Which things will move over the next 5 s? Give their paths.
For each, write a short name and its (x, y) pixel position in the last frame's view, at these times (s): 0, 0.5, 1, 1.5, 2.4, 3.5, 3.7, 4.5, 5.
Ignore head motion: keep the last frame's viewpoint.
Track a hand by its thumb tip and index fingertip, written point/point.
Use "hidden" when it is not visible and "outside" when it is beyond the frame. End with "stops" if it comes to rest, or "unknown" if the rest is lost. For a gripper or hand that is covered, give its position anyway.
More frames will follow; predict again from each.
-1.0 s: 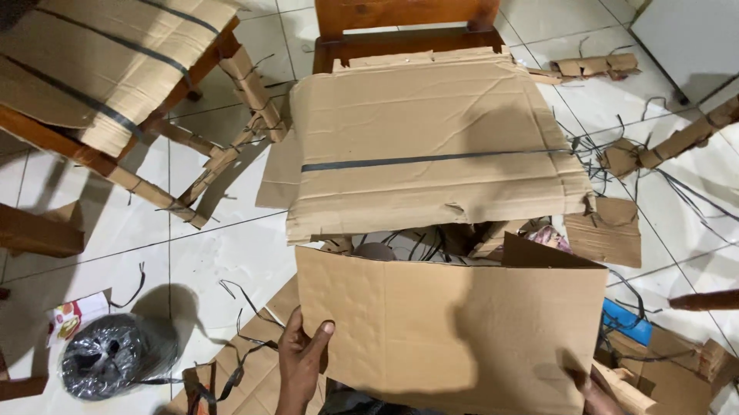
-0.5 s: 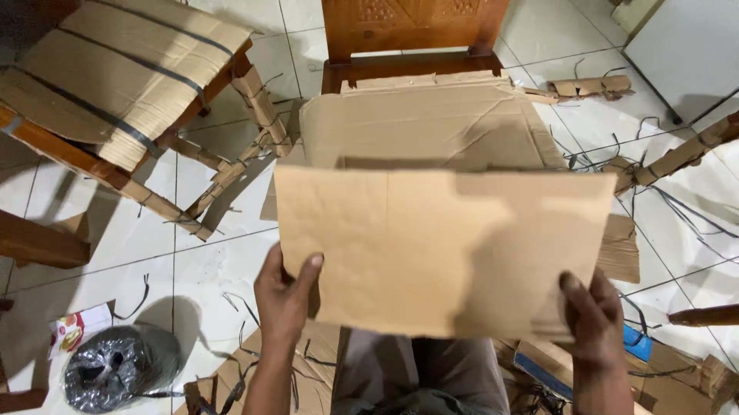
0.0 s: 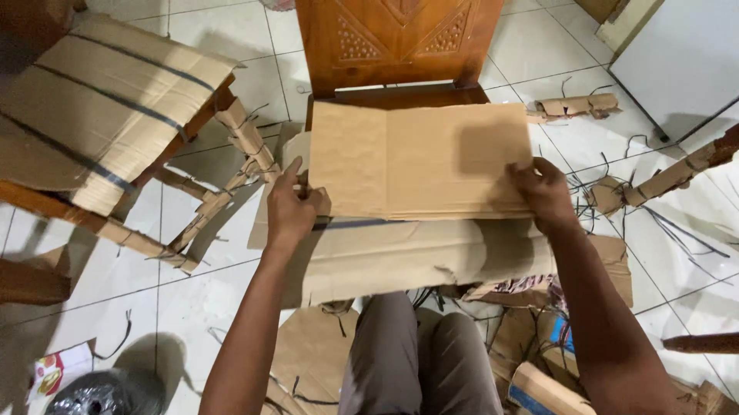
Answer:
folded brown cardboard sheet: (430, 161) (413, 126) (417, 111) (415, 108) (404, 125) (407, 137) (405, 141) (377, 158) (370, 163)
left hand: (316, 189)/(295, 158) (320, 158)/(306, 134) (324, 149)/(315, 127) (304, 155)/(300, 128) (467, 170)/(492, 119) (478, 168)/(500, 125) (481, 170)/(503, 125) (482, 73)/(461, 85) (462, 78)/(448, 99)
right hand: (510, 164)/(514, 164) (489, 124)/(498, 112) (505, 112)/(505, 102) (491, 138)/(491, 123) (503, 156)/(491, 135) (502, 144)/(525, 124) (518, 146)/(527, 127) (486, 151)/(479, 128) (492, 182)/(491, 135)

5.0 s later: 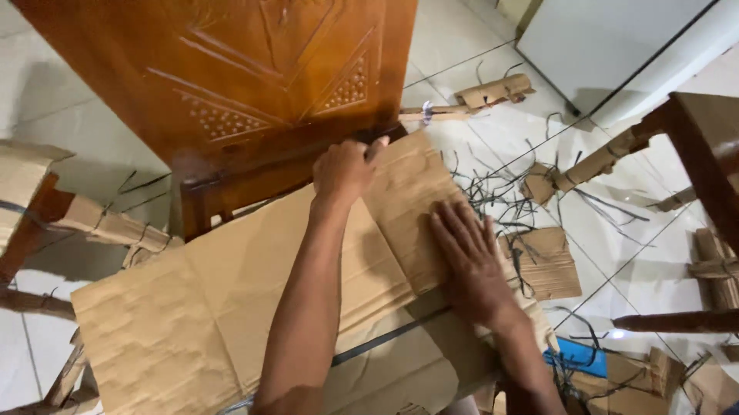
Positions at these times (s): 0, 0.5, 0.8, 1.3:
left hand: (379, 139)/(368, 159) (390, 134)/(375, 164) (396, 138)/(380, 161) (424, 129)/(391, 164)
right hand: (442, 267)/(430, 216) (426, 162)/(446, 173) (423, 152)/(451, 176) (427, 153)/(439, 170)

